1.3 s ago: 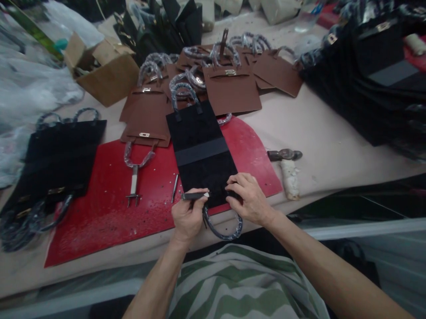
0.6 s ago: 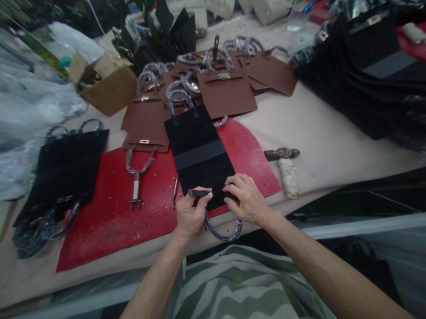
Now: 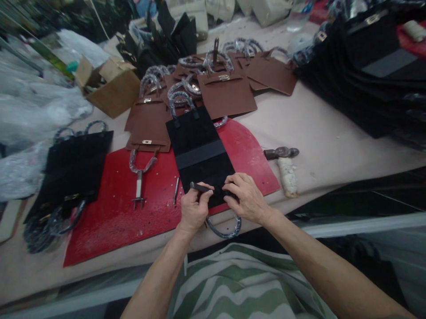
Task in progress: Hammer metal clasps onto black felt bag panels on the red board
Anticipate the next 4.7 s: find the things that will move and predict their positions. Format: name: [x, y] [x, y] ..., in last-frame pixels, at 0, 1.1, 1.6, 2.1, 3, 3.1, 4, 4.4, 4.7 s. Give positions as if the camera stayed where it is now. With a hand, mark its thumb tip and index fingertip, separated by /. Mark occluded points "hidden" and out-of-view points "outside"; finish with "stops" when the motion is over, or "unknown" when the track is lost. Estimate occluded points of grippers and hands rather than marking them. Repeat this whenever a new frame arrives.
hammer with white wrapped handle: [285, 167] [286, 167] [296, 129] [295, 149] [294, 167] stops
flat dark steel punch: [200, 188] [207, 192] [207, 191] [207, 192] [211, 194] [222, 207] [151, 183] [150, 190] [150, 190]
thin silver punch: [176, 191] [176, 191] [176, 191] [176, 191] [176, 191] [176, 191] [176, 191] [176, 182] [179, 186]
left hand: [210, 191]/[212, 188] [214, 192]/[216, 190] [214, 192]/[217, 191] [215, 192]/[217, 191] [217, 196]/[220, 193] [215, 197]/[220, 194] [159, 188]/[157, 187] [178, 185]/[175, 192] [183, 183]/[180, 184]
right hand: [227, 196]/[223, 191] [282, 175]/[287, 174] [283, 173]/[278, 161] unknown

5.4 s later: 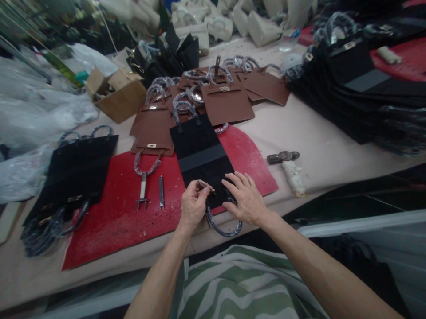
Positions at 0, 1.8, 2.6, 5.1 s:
thin silver punch: [206, 188] hidden [213, 191] [175, 191]
left hand: [208, 187]/[208, 186] [213, 193]/[218, 194] [217, 196]/[220, 196] [178, 207]/[182, 206]

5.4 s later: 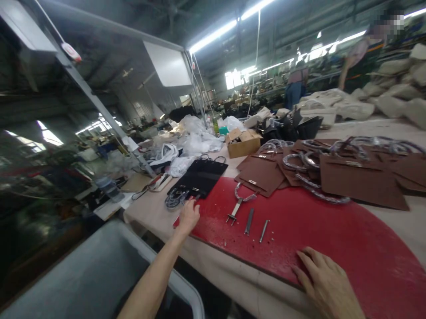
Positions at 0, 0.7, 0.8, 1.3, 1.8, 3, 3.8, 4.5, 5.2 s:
black felt bag panel with handles: [202, 177] [221, 173] [223, 172] [349, 233] [323, 223] [311, 218] stops
two-pronged metal punch: [235, 211] [235, 211] [235, 211] [235, 211] [235, 211] [235, 211] [237, 208] [237, 211] [277, 229]
right hand: [298, 265]/[296, 254] [301, 265]/[298, 253] [303, 266]/[300, 254] outside/[384, 295] [391, 313]/[365, 262] [327, 276]/[318, 260] stops

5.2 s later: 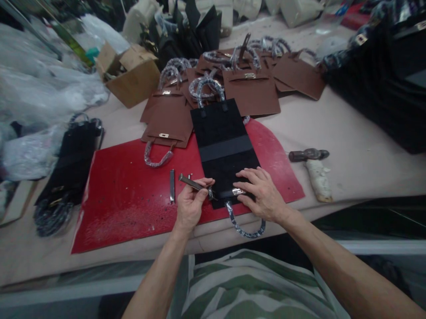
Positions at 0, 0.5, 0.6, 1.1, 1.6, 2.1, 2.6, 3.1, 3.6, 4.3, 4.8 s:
two-pronged metal punch: [194, 184] [196, 186] [198, 186] [201, 191] [199, 189] [202, 188] [207, 189] [208, 190] [205, 185] [204, 181] [211, 187]
left hand: [206, 189]/[205, 186] [210, 190]/[209, 186] [211, 190]/[211, 185] [214, 195]/[213, 193] [212, 192]/[213, 189] [216, 193]/[216, 190] [218, 194]/[219, 192] stops
right hand: [239, 195]/[233, 185] [239, 195]/[233, 186] [239, 196]/[233, 186] [240, 196]/[234, 186] [240, 196]/[234, 186] [239, 196]/[234, 186] [307, 174]/[308, 167] [310, 181]/[320, 173] [223, 216]/[218, 208] [227, 212]/[218, 202] [226, 216]/[219, 201]

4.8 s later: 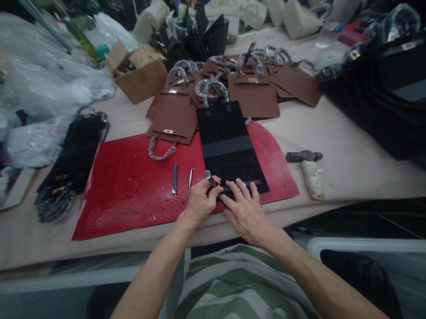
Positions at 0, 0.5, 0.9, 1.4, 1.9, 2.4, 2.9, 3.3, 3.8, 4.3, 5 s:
hammer with white wrapped handle: [310, 169] [310, 169] [310, 170] [309, 169] [307, 168] [277, 154] [238, 179] [303, 165] [308, 178] stops
two-pronged metal punch: [212, 180] [213, 181] [215, 180] [209, 176] [212, 180] [220, 180] [218, 183] [219, 179] [214, 183] [203, 195] [210, 183]
left hand: [218, 186]/[221, 183] [220, 187]/[222, 184] [221, 187]/[222, 184] [220, 186]/[221, 183] [220, 187]/[222, 183] [223, 187]/[225, 185] [222, 187]/[225, 187] [222, 188]/[224, 185] [221, 191]/[223, 188] [212, 196]/[214, 192] [224, 187]/[224, 184]
right hand: [225, 208]/[219, 195] [241, 203]/[234, 193] [305, 182]/[318, 173] unknown

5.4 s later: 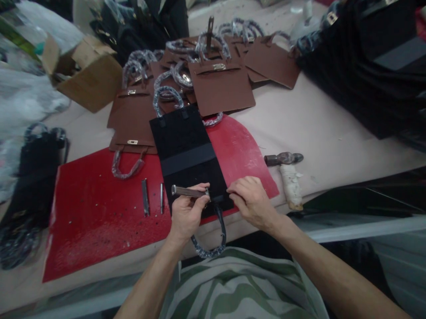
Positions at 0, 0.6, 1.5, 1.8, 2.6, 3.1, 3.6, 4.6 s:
two-pronged metal punch: [190, 192] [189, 191] [189, 190] [189, 190] [190, 192] [193, 198] [198, 197] [204, 191]
left hand: [207, 194]/[206, 190] [205, 196]/[204, 191] [205, 195]/[204, 191] [205, 195]/[204, 191] [206, 196]/[205, 191] [210, 200]/[209, 195] [214, 201]/[213, 195] [217, 198]/[218, 192]
right hand: [230, 193]/[226, 193] [218, 188]/[220, 183] [219, 188]/[215, 184] [217, 189]/[216, 185] [218, 190]/[217, 186] [218, 190]/[216, 185] [220, 187]/[210, 172] [231, 181]/[216, 174]

